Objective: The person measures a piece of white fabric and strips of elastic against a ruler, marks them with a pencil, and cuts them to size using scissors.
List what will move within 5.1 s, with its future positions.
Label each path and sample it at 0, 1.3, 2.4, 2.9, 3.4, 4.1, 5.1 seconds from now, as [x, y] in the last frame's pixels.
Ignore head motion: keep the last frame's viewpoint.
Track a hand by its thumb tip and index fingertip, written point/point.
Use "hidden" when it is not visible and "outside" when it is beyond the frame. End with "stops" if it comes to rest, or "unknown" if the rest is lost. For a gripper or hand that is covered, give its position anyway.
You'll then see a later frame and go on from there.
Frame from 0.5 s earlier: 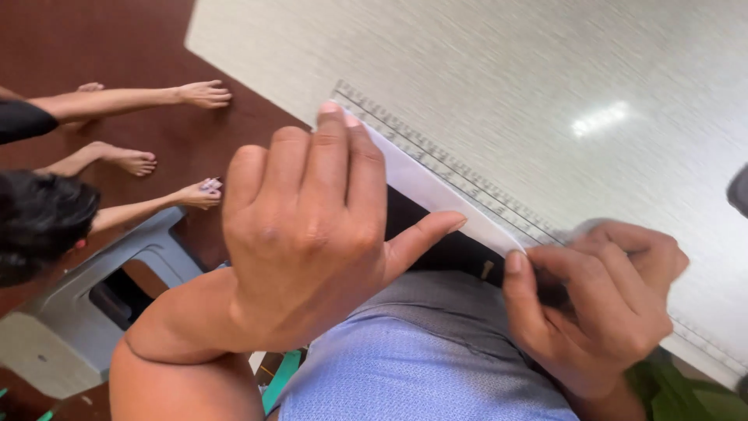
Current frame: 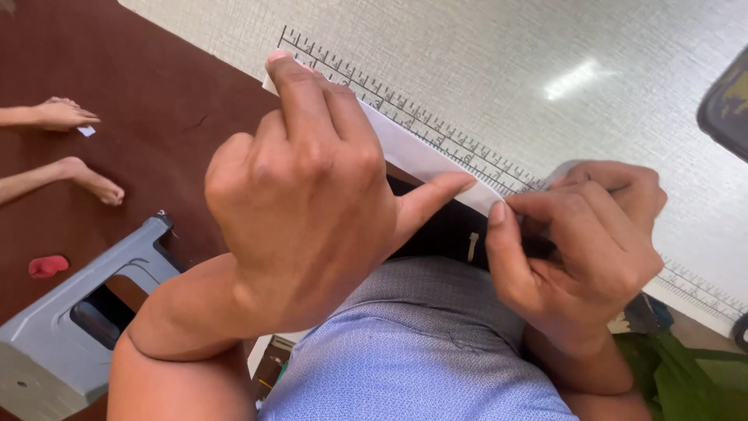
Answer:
white fabric strip: [400, 147] [433, 157] [438, 165] [434, 158] [424, 153] [509, 397] [618, 387]
yellow pencil: hidden hidden [625, 288] [744, 351] hidden hidden hidden
left hand: [486, 166]/[306, 102] [471, 175]/[358, 149] [464, 172]/[384, 171] [473, 181]/[348, 160] [460, 172]/[367, 154] [475, 338]/[414, 281] outside

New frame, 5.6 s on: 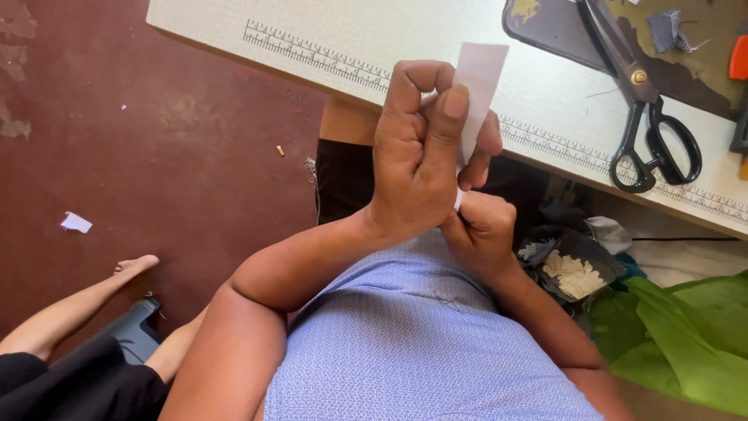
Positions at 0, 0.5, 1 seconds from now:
white fabric strip: [473, 115] [528, 170] [534, 166]
left hand: [457, 96]/[453, 101] [514, 174]/[504, 177] [529, 175]/[504, 201]
right hand: [439, 205]/[468, 232] [532, 167]/[529, 176] [546, 161]/[542, 180]

